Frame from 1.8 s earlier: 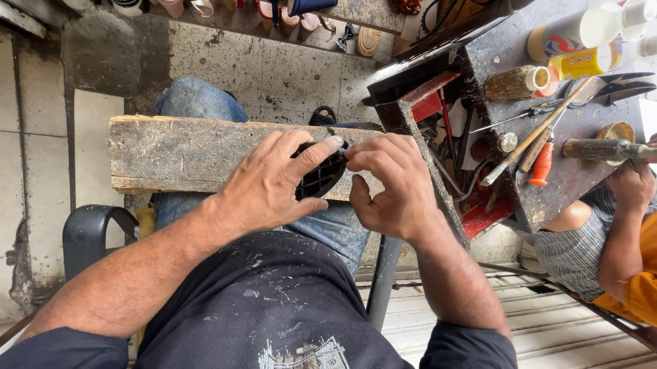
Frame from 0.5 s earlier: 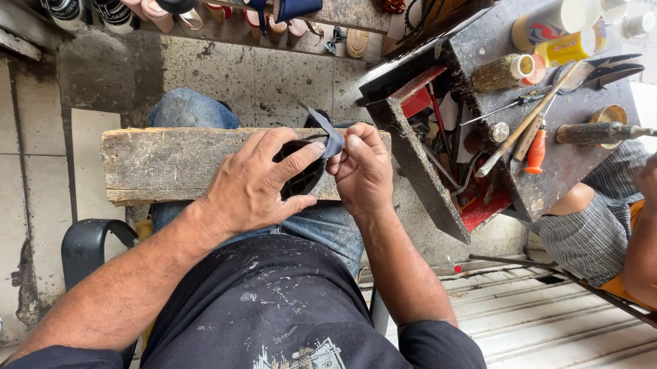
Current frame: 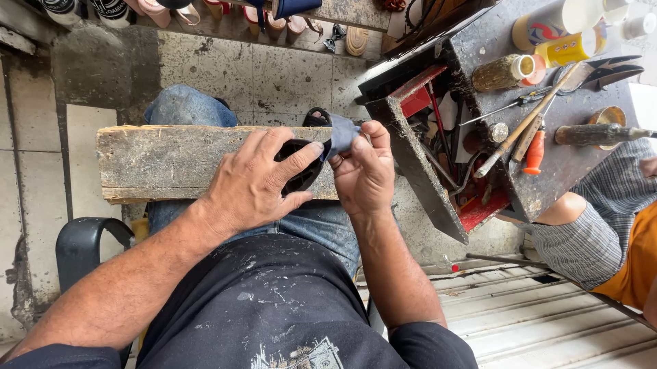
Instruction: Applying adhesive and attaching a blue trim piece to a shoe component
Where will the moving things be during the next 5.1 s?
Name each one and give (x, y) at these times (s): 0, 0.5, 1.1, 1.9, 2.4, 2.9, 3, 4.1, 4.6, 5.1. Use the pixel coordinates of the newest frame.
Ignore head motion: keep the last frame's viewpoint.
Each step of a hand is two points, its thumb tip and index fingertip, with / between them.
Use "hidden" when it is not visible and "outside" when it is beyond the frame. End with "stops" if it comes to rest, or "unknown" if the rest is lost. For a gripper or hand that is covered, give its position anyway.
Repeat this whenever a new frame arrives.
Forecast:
black shoe heel block: (303, 172) (297, 167) (297, 171) (293, 196) (291, 213) (290, 214) (290, 224) (291, 198) (293, 189) (297, 186)
blue trim strip: (341, 135) (341, 141) (340, 155) (310, 188) (302, 199) (302, 196) (301, 196) (298, 178) (302, 175) (305, 172)
left hand: (312, 195)/(323, 144) (307, 194)/(317, 142) (318, 198)/(310, 132) (313, 211)/(292, 154) (304, 219)/(293, 170) (296, 218)/(295, 175) (300, 211)/(295, 175) (308, 171)/(288, 153) (310, 162)/(289, 147) (308, 157)/(287, 145)
right hand: (354, 141)/(367, 126) (347, 153)/(370, 126) (339, 171)/(369, 159) (321, 221)/(369, 199) (316, 235)/(341, 226) (310, 237)/(325, 231) (309, 238)/(323, 231) (309, 237)/(323, 241) (316, 225)/(311, 224) (314, 221)/(312, 221)

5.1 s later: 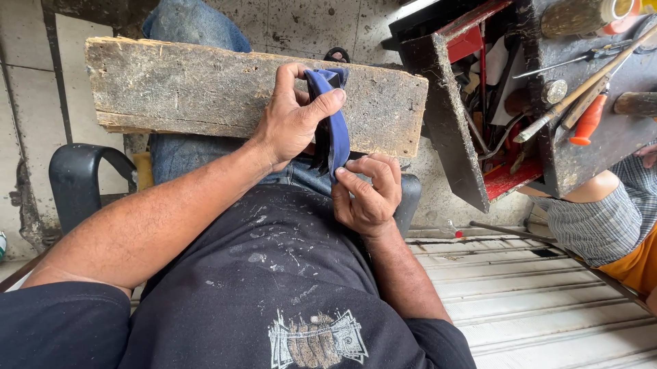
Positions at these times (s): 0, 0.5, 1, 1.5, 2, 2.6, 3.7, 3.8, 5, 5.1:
black shoe heel block: (322, 131) (324, 131) (324, 127) (324, 114) (326, 109) (331, 107) (329, 113) (329, 113) (332, 113) (335, 121)
blue trim strip: (335, 116) (336, 118) (335, 113) (331, 99) (328, 96) (326, 101) (334, 93) (337, 94) (325, 98) (325, 104)
left hand: (340, 98)/(315, 81) (337, 95)/(309, 79) (335, 89)/(303, 78) (330, 75)/(300, 56) (327, 78)/(302, 53) (323, 78)/(304, 60) (333, 72)/(294, 58) (334, 75)/(294, 59) (344, 121)/(317, 73) (345, 132)/(324, 83)
right hand: (340, 174)/(338, 174) (337, 172)/(342, 169) (334, 168)/(338, 167) (328, 176)/(338, 159) (347, 148)/(372, 140) (349, 153)/(369, 149) (348, 139)/(359, 129) (351, 137)/(362, 128) (347, 141)/(371, 117) (345, 145)/(360, 132)

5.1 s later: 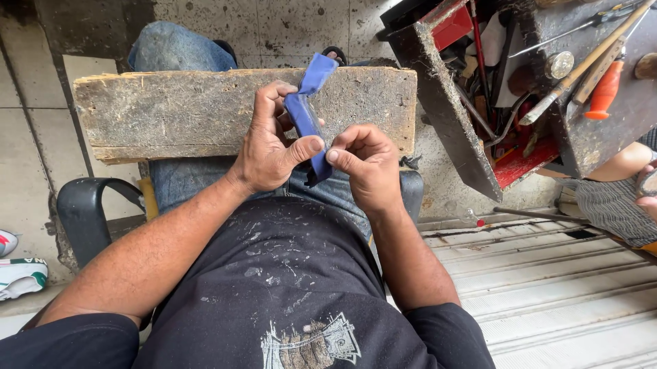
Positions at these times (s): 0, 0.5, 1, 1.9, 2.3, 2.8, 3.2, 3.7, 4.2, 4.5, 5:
black shoe heel block: (310, 131) (322, 145) (321, 184) (318, 158) (308, 132) (303, 124) (305, 109) (309, 103) (313, 98) (314, 99) (300, 75)
blue trim strip: (300, 115) (329, 135) (321, 149) (343, 124) (341, 111) (332, 101) (332, 86) (336, 87) (339, 84) (338, 83) (316, 63)
left hand: (320, 142)/(295, 94) (342, 178)/(325, 110) unknown
right hand: (327, 153)/(342, 137) (343, 144)/(353, 134) (337, 185)/(340, 133) (395, 163)/(405, 135) (384, 186)/(396, 170) (358, 173)/(364, 167) (342, 150)/(350, 144) (346, 128)/(356, 123) (343, 124)/(354, 121) (338, 124)/(346, 120) (346, 131)/(365, 108)

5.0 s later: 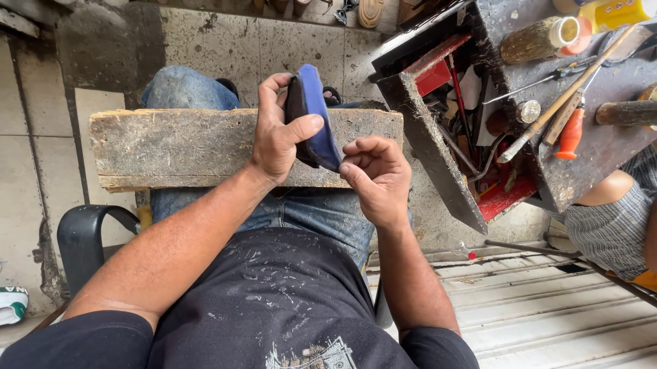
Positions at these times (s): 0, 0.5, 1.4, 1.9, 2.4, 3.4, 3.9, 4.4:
black shoe heel block: (303, 118) (309, 126) (306, 138) (308, 138) (318, 134) (315, 200) (319, 199) (329, 201)
blue trim strip: (317, 108) (308, 111) (313, 121) (316, 121) (330, 119) (345, 189) (343, 187) (339, 186)
left hand: (325, 117)/(295, 77) (309, 120)/(303, 85) (308, 108)/(299, 109) (314, 112)/(304, 105) (330, 126)/(314, 101) (318, 230)/(307, 152) (315, 215)/(324, 166) (310, 204)/(342, 185)
right hand: (343, 166)/(360, 147) (342, 160)/(360, 146) (335, 154)/(357, 142) (335, 160)/(337, 155) (329, 166)/(330, 168) (340, 206)/(353, 166) (347, 196)/(357, 178) (348, 186)/(354, 175)

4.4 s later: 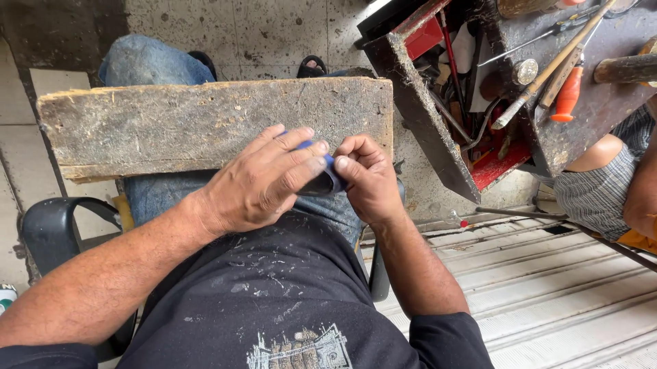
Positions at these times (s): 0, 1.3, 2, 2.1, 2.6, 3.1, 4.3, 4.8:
black shoe heel block: (316, 179) (318, 111) (321, 83) (329, 79) (293, 77) (297, 92) (308, 122) (314, 128)
blue trim strip: (326, 162) (332, 86) (329, 50) (330, 41) (310, 68) (324, 87) (336, 110) (330, 113)
left hand: (296, 184)/(328, 162) (323, 156)/(298, 39) (306, 94)/(328, 64) (314, 88)/(330, 54) (313, 97)/(265, 20) (311, 140)/(301, 33) (296, 137)/(320, 84) (297, 121)/(319, 107)
right hand: (336, 161)/(342, 150) (327, 150)/(370, 62) (320, 129)/(362, 50) (319, 123)/(362, 66) (335, 118)/(335, 85) (326, 92)/(371, 26) (355, 103)/(366, 93) (351, 113)/(364, 103)

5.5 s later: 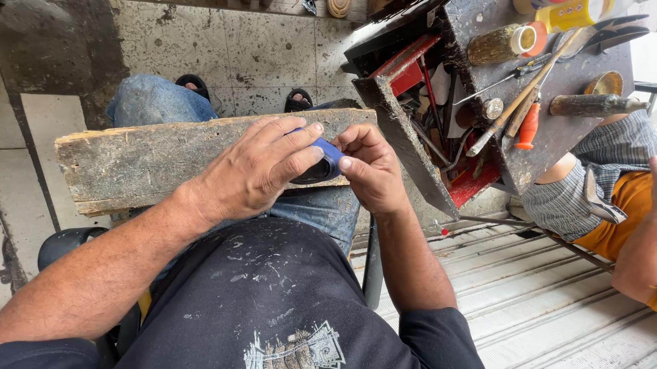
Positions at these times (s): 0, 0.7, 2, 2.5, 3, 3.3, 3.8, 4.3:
black shoe heel block: (313, 167) (309, 163) (313, 159) (290, 137) (309, 162) (309, 164) (304, 164) (309, 187)
blue trim strip: (328, 152) (334, 143) (324, 130) (303, 139) (323, 162) (321, 171) (305, 172) (307, 197)
left hand: (290, 161)/(325, 154) (291, 187)/(316, 123) (289, 199)/(262, 64) (311, 165)/(262, 103) (317, 199)/(286, 113) (313, 201)/(287, 114) (305, 201)/(283, 114) (303, 224)/(302, 131)
right hand: (341, 158)/(345, 138) (331, 157)/(348, 126) (338, 163)/(347, 133) (305, 179)/(328, 149) (307, 175)/(336, 108) (315, 173)/(337, 112) (336, 158)/(362, 127) (325, 189)/(340, 161)

